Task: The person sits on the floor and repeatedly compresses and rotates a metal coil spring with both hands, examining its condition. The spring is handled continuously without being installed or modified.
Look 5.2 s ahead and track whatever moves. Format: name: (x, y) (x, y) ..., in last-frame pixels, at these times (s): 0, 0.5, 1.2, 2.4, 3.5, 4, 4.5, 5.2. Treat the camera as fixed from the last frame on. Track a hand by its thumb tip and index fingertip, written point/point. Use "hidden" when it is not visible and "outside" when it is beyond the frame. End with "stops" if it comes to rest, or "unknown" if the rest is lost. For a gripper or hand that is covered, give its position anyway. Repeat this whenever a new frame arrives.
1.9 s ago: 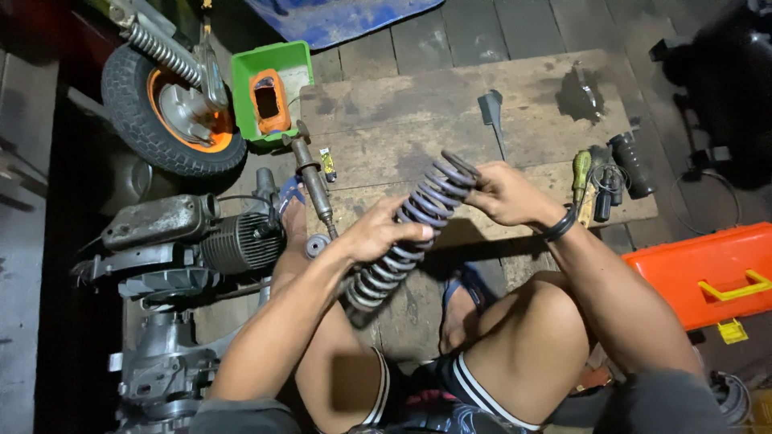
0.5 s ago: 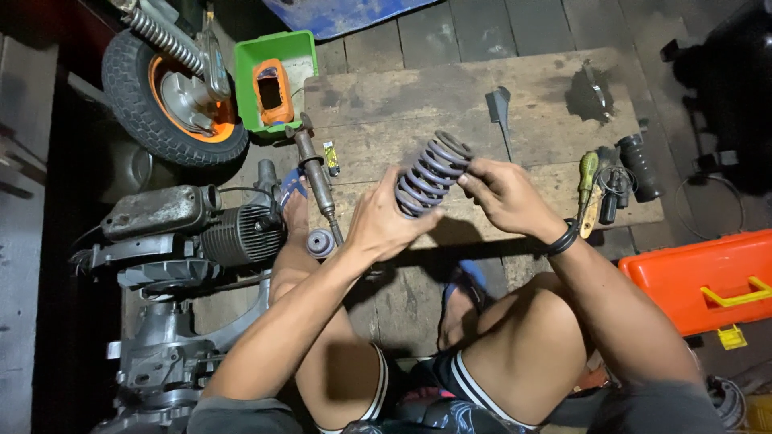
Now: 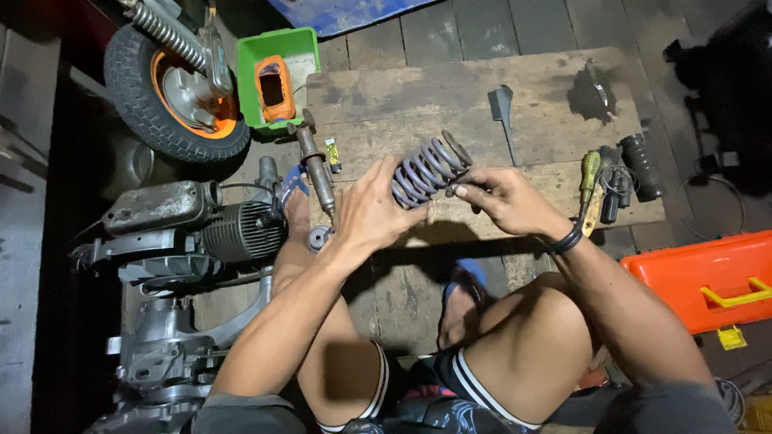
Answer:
metal coil spring: (419, 188) (416, 188) (414, 185) (413, 201) (420, 195) (426, 225) (421, 193) (425, 225)
left hand: (427, 213)/(403, 169) (427, 215)/(405, 169) (423, 212)/(399, 170) (438, 212)/(419, 179) (438, 224)/(418, 184) (450, 228)/(450, 209) (440, 220)/(415, 185) (452, 229)/(449, 204)
right hand: (458, 186)/(459, 197) (456, 182)/(457, 188) (456, 185)/(459, 195) (469, 183)/(462, 180) (467, 191)/(475, 196) (472, 178)/(471, 186) (471, 189)/(471, 192) (469, 185)/(477, 192)

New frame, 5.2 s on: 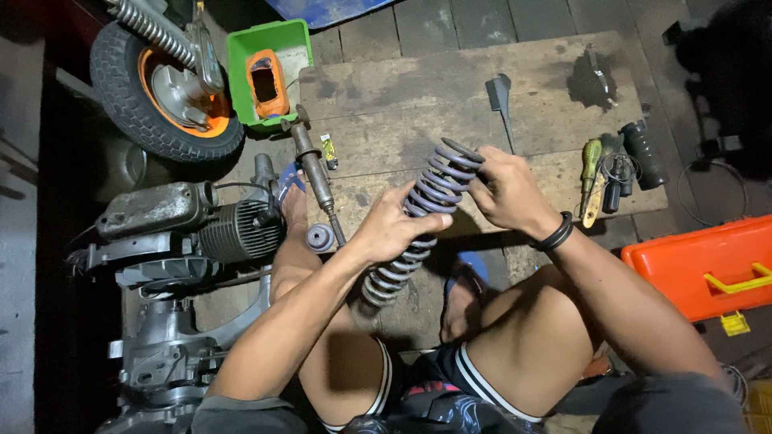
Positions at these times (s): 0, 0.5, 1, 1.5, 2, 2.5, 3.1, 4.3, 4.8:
metal coil spring: (421, 219) (416, 204) (418, 195) (428, 233) (419, 187) (413, 183) (421, 237) (429, 207) (420, 196)
small metal scraper blade: hidden hidden hidden hidden hidden (449, 177) hidden (472, 177) (466, 176)
left hand: (449, 222)/(445, 198) (439, 219)/(419, 187) (441, 218)/(413, 182) (450, 238)/(460, 223) (445, 218)/(412, 181) (429, 209)/(399, 170) (444, 251)/(454, 235) (436, 199)/(433, 168) (451, 209)/(416, 159)
right hand: (465, 177)/(473, 184) (464, 180)/(464, 183) (455, 175)/(467, 183) (463, 184)/(462, 185) (465, 186)/(468, 189) (456, 179)/(452, 177) (459, 186)/(459, 178) (481, 177)/(471, 173) (472, 175)/(469, 171)

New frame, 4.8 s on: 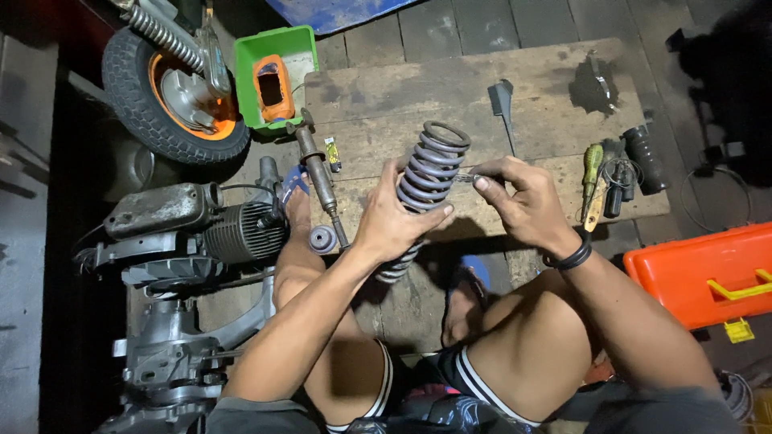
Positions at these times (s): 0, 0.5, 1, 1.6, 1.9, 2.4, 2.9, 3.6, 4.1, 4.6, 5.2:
metal coil spring: (421, 198) (417, 196) (418, 199) (430, 199) (436, 206) (445, 211) (435, 217) (424, 227) (423, 224) (420, 221) (425, 210)
left hand: (452, 211)/(417, 161) (445, 205)/(412, 160) (448, 205)/(415, 165) (446, 220)/(434, 175) (451, 234)/(442, 185) (461, 242)/(437, 184) (450, 249)/(435, 194) (445, 244)/(435, 205) (446, 250)/(433, 205) (438, 241)/(427, 199) (440, 244)/(422, 196)
right hand: (473, 178)/(469, 173) (475, 178)/(469, 178) (468, 179)/(463, 177) (483, 182)/(476, 177) (479, 192)/(483, 196) (483, 197)/(493, 201) (477, 202)/(483, 203) (484, 199)/(488, 200) (480, 203)/(490, 208) (478, 204)/(487, 209) (476, 199)/(493, 205)

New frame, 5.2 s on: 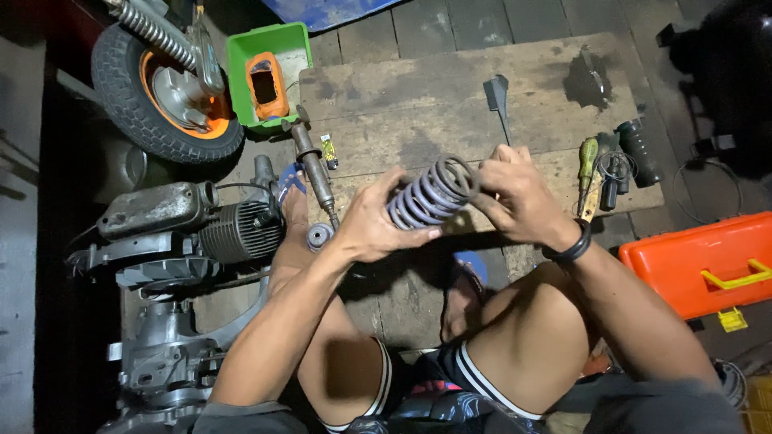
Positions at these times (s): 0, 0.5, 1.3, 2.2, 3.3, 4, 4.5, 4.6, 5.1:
metal coil spring: (420, 205) (423, 203) (411, 186) (421, 192) (416, 180) (409, 195) (407, 186) (411, 187) (408, 180)
left hand: (434, 238)/(416, 191) (437, 236)/(417, 187) (425, 214)/(400, 168) (430, 218)/(406, 175) (430, 208)/(398, 172) (428, 218)/(397, 181) stops
right hand: (469, 193)/(486, 199) (469, 185)/(482, 189) (459, 194)/(465, 198) (475, 177)/(483, 182) (451, 185)/(459, 195) (451, 176)/(457, 179) (446, 189)/(456, 188) (446, 182)/(457, 182) (447, 187)/(451, 185)

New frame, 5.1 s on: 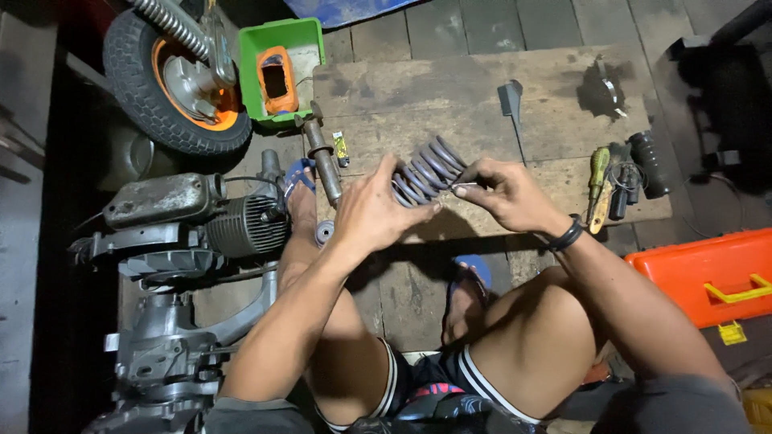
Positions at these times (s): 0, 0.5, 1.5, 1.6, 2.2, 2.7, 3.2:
metal coil spring: (419, 182) (418, 228) (429, 225) stops
left hand: (437, 220)/(405, 180) (457, 219)/(440, 188) (450, 202)/(438, 178) (448, 199)/(436, 177) (455, 200)/(441, 176) stops
right hand: (457, 190)/(462, 189) (462, 179)/(474, 179) (470, 174)/(476, 174) stops

